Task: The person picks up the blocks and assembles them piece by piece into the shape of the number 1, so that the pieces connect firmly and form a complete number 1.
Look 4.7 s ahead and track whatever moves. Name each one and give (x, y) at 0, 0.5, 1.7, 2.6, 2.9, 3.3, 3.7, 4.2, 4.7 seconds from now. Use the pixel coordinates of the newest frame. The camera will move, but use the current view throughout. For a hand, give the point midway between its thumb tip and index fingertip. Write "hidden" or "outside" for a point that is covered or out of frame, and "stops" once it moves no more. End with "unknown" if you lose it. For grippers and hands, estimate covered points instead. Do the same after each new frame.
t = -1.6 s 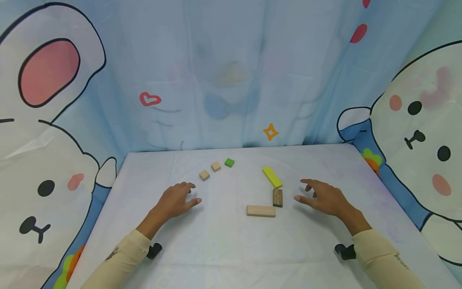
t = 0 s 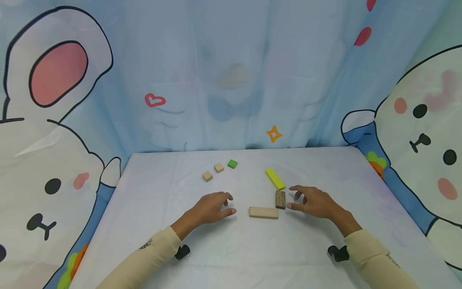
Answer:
left hand: (247, 204) (255, 208) (265, 210) (266, 211) (266, 212) stops

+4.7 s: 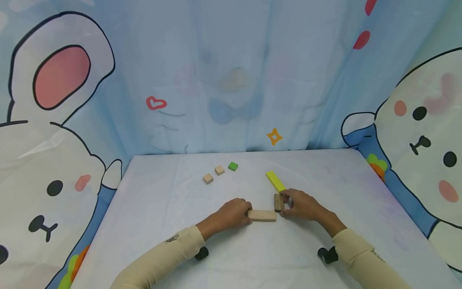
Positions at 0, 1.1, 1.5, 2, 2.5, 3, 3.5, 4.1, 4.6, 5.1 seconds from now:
long light wooden block: (262, 215) (254, 216) (251, 217) (248, 217) stops
dark brown wooden block: (279, 202) (277, 203) (276, 202) (274, 203) (273, 203) (272, 202) (271, 201) (267, 200) (264, 201) (260, 201)
left hand: (263, 214) (256, 216) (253, 216) stops
right hand: (291, 202) (289, 202) (288, 202) (287, 202) (286, 202) (285, 201) (283, 200) (279, 200) (276, 199) (272, 200)

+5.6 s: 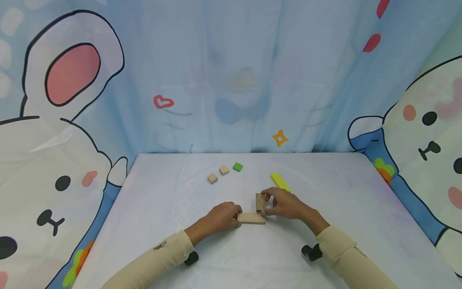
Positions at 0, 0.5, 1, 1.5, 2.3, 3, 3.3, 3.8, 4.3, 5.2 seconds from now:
dark brown wooden block: (261, 202) (258, 202) (255, 204) (252, 203) stops
right hand: (273, 201) (270, 202) (268, 202) (265, 202) (264, 202) (263, 202) (263, 203) (262, 203) (263, 202) (269, 202)

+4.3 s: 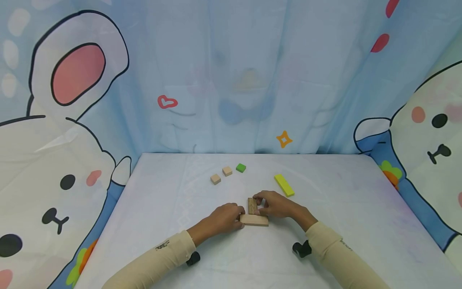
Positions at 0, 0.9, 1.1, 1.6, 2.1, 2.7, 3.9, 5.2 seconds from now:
right hand: (266, 204) (273, 204) (278, 202) (290, 196) (296, 192) (301, 189) (296, 186) (295, 185)

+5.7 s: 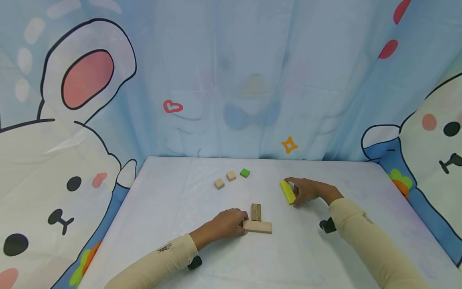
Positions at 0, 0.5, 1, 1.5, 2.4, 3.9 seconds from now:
long yellow block: (288, 192) (287, 193) (285, 194) (282, 195) (276, 195) (262, 191)
right hand: (300, 192) (299, 192) (296, 193) (293, 194) (288, 194) (274, 190)

